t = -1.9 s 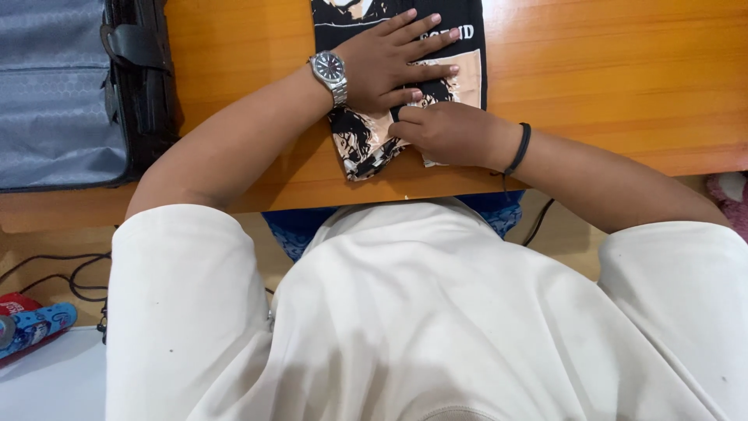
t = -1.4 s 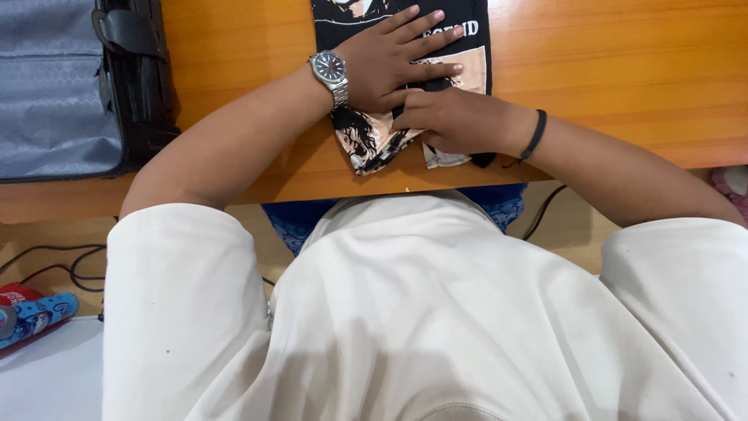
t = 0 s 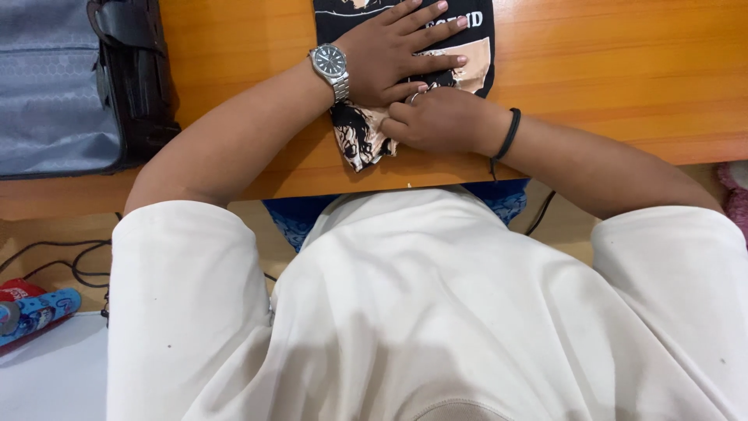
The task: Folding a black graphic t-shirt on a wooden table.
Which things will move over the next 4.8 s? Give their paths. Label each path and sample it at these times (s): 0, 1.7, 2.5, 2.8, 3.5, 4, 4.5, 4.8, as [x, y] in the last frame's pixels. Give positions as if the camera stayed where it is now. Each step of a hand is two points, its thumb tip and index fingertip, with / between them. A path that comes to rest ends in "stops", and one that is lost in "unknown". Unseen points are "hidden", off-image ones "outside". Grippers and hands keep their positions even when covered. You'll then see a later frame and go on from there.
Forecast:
black graphic t-shirt: [407, 70] [419, 63] [416, 58] [419, 56] [420, 49] [415, 59] [422, 58] [412, 54]
left hand: [429, 88]/[463, 60] [366, 66]/[347, 24] outside [357, 6]/outside [399, 17]/[400, 6] [405, 18]/[405, 5] outside [338, 134]/[326, 138]
right hand: [402, 133]/[397, 123] [461, 62]/[475, 6] outside outside [440, 19]/[438, 14] [425, 21]/[426, 12] unknown

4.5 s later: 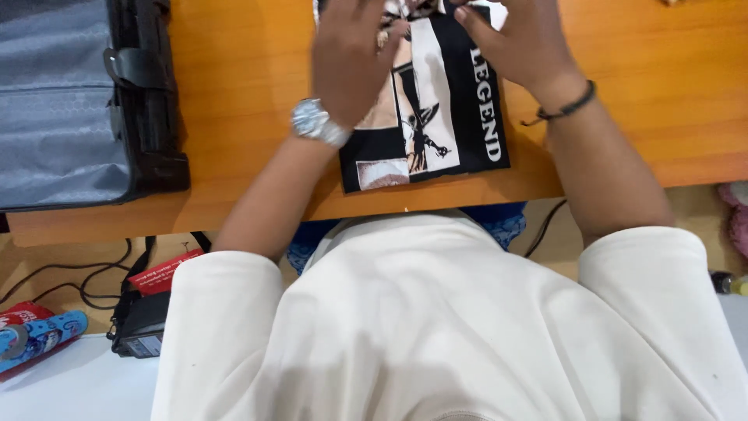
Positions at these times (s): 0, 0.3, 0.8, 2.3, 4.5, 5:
black graphic t-shirt: [416, 82] [407, 77] [402, 71] [408, 61] hidden hidden
left hand: [402, 28]/outside [336, 154]/[325, 157] [339, 175]/[331, 178] [403, 86]/[388, 21] [412, 34]/outside [412, 34]/outside

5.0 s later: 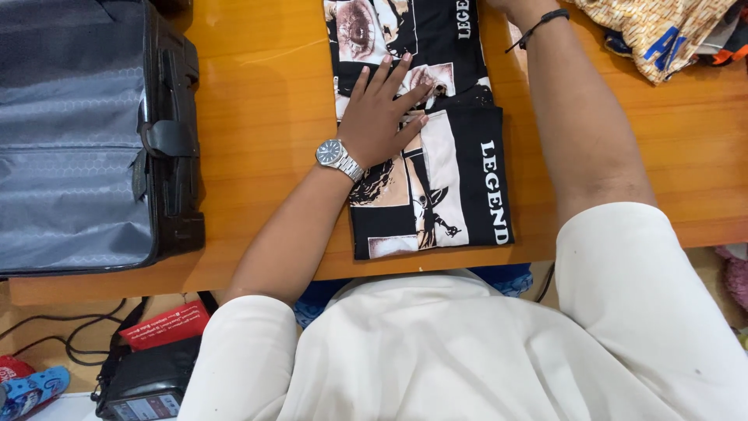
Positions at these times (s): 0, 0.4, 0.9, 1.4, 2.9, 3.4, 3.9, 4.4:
left hand: [423, 119]/[429, 86] [428, 122]/[432, 73] [434, 131]/[429, 90] [393, 87]/[386, 53] [378, 81]/[367, 36] stops

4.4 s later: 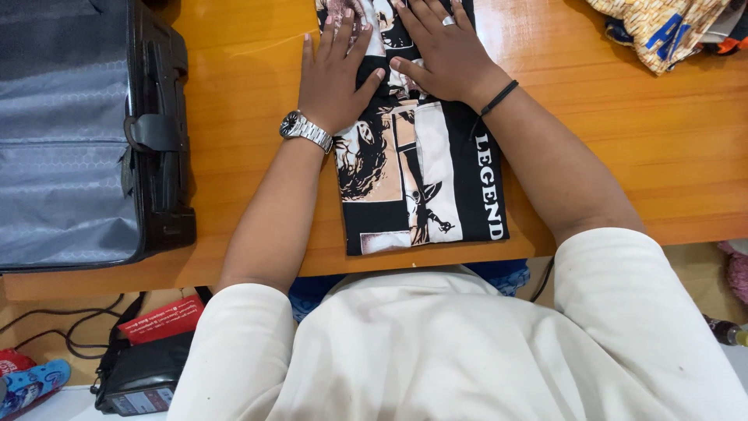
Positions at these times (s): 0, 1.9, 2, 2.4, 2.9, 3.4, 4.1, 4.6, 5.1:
black graphic t-shirt: [411, 117] hidden hidden hidden [407, 127] [412, 145] [409, 150] stops

